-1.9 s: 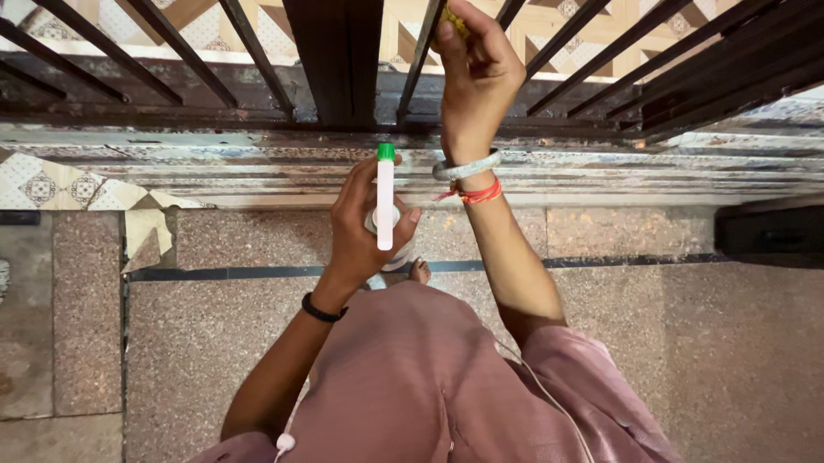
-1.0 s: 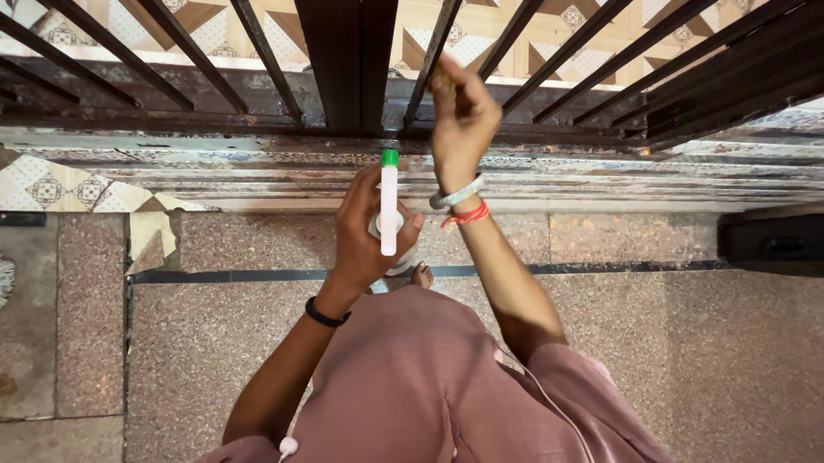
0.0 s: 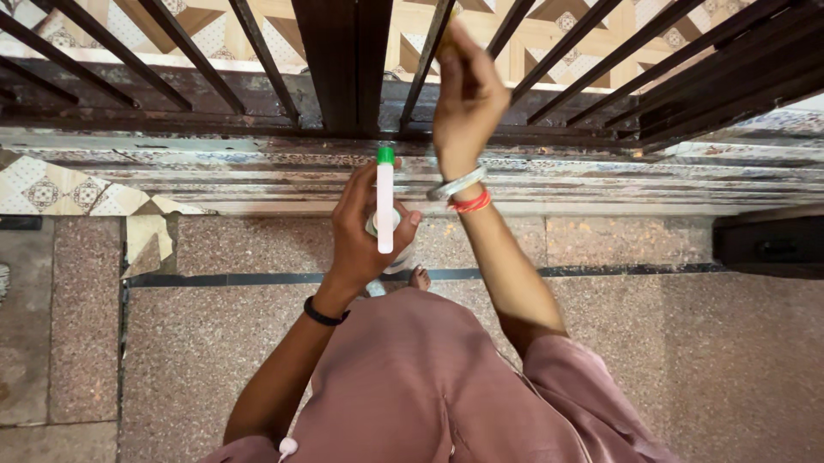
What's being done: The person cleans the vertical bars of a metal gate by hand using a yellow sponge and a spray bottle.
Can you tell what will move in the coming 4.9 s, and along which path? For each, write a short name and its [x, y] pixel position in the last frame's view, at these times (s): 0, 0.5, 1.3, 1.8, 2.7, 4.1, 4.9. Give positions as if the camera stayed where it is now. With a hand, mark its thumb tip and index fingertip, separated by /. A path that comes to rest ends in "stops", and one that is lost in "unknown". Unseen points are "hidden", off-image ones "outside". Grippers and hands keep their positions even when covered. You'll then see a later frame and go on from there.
spray bottle with green nozzle: [385, 215] [383, 217] [382, 219] [385, 219] [386, 220] [387, 217] [379, 197]
yellow sponge: [448, 39] [453, 14] hidden hidden [457, 22] outside [451, 27]
left hand: [416, 214]/[389, 160] [416, 215]/[388, 160] [416, 219]/[393, 163] [417, 220]/[393, 162] [419, 219]/[395, 163] [421, 219]/[401, 163] [410, 200]/[392, 139]
right hand: [446, 46]/[456, 21] [455, 17]/outside outside/[504, 3] outside [460, 22]/outside outside [449, 45]/[454, 19]

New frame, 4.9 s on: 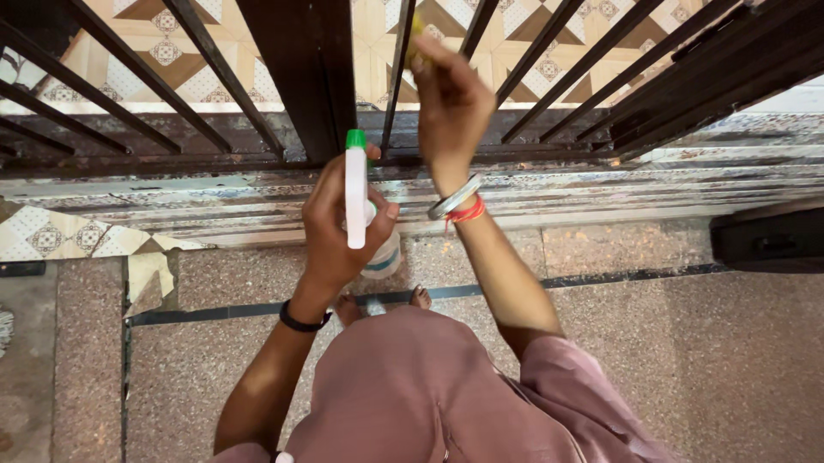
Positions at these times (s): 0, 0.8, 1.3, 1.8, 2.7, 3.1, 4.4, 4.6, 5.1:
yellow sponge: [416, 41] [397, 49] [394, 52] [396, 21] [391, 92] [391, 56] [426, 26] [415, 79] [418, 26]
right hand: [416, 58]/[418, 34] [401, 53]/[404, 32] [394, 65]/[395, 46] [416, 16]/[423, 22] [396, 101]/[395, 82] [399, 74]/[404, 49] [434, 36]/[441, 20] [413, 85]/[417, 71] [428, 26]/[437, 9]

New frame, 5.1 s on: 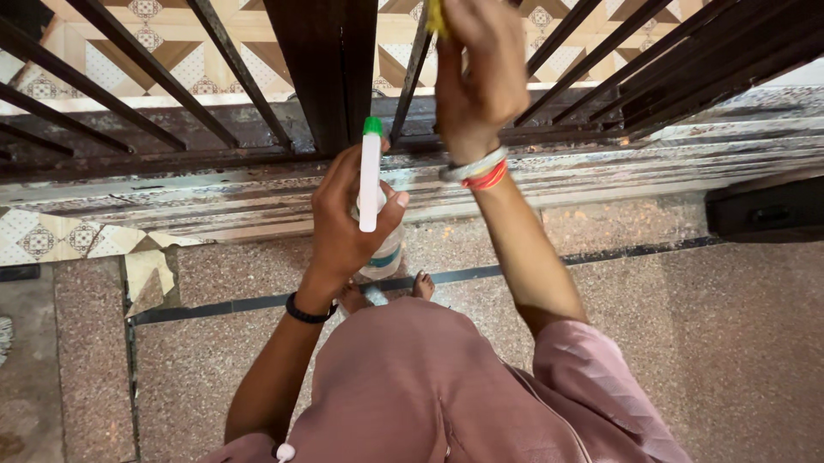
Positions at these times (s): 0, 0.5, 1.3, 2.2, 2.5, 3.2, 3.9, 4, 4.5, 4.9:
yellow sponge: [436, 15] outside [406, 71] [394, 97] [405, 27] [397, 89] [395, 112] [396, 88] [400, 87] [416, 29]
right hand: [446, 16]/outside outside [408, 83]/[410, 64] [399, 103]/[396, 87] [416, 31]/[420, 19] [401, 97]/[397, 86] [404, 125]/[397, 106] [405, 102]/[399, 86] [406, 94]/[402, 82] [422, 50]/[424, 37]

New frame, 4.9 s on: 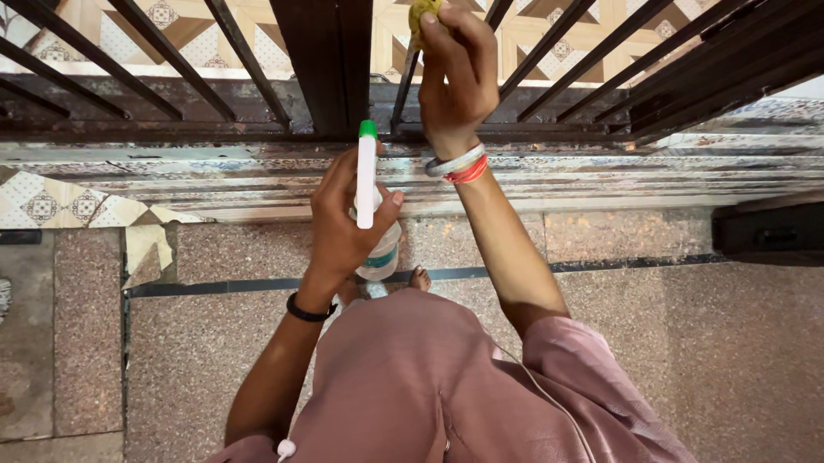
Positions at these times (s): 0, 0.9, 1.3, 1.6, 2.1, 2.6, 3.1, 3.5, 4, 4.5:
yellow sponge: [424, 18] [405, 93] [419, 51] [405, 107] [411, 90] [412, 70] [406, 45] [401, 66] [401, 70] [405, 76]
right hand: [429, 40]/[432, 27] [408, 95]/[406, 87] [412, 69]/[422, 42] [402, 101]/[405, 78] [408, 89]/[412, 66] [410, 80]/[417, 54] [404, 60]/[411, 32] [398, 77]/[401, 53] [396, 76]/[401, 52] [402, 84]/[408, 59]

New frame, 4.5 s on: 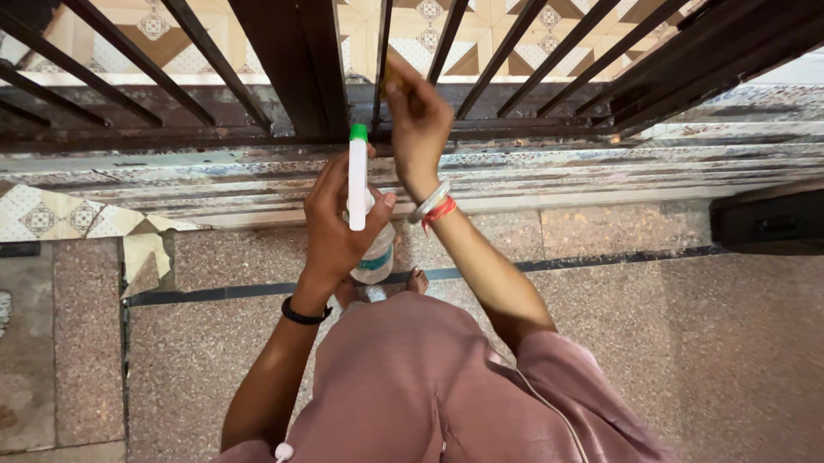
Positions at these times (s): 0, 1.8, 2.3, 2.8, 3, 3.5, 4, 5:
left hand: [392, 197]/[370, 149] [393, 198]/[374, 144] [391, 196]/[371, 143] [390, 196]/[372, 142] [391, 197]/[373, 141] [394, 198]/[375, 142] [400, 201]/[380, 144] [406, 198]/[385, 135]
right hand: [387, 84]/[391, 59] outside outside outside outside outside outside outside

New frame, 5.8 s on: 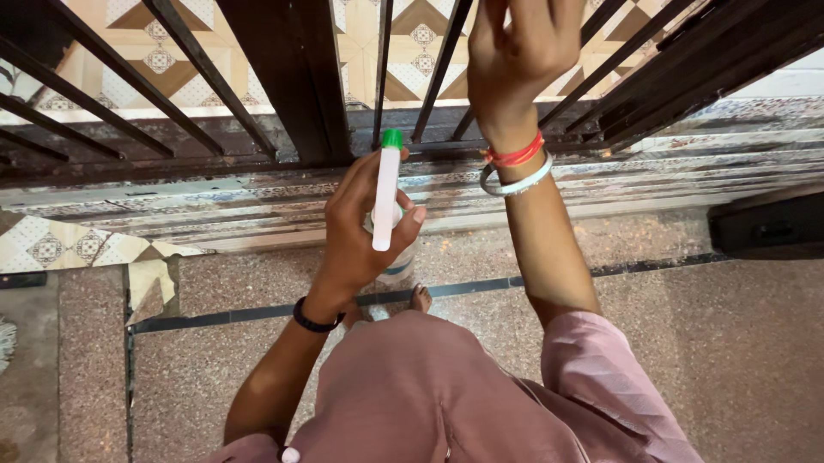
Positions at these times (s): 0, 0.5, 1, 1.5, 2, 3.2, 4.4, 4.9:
yellow sponge: hidden hidden hidden [446, 20] [439, 45] [464, 45] [470, 36] [463, 58]
right hand: outside outside [474, 4]/outside [464, 17]/[464, 1] [452, 50]/[446, 29] [462, 52]/[469, 32] [467, 42]/[476, 25] [461, 57]/[472, 31]

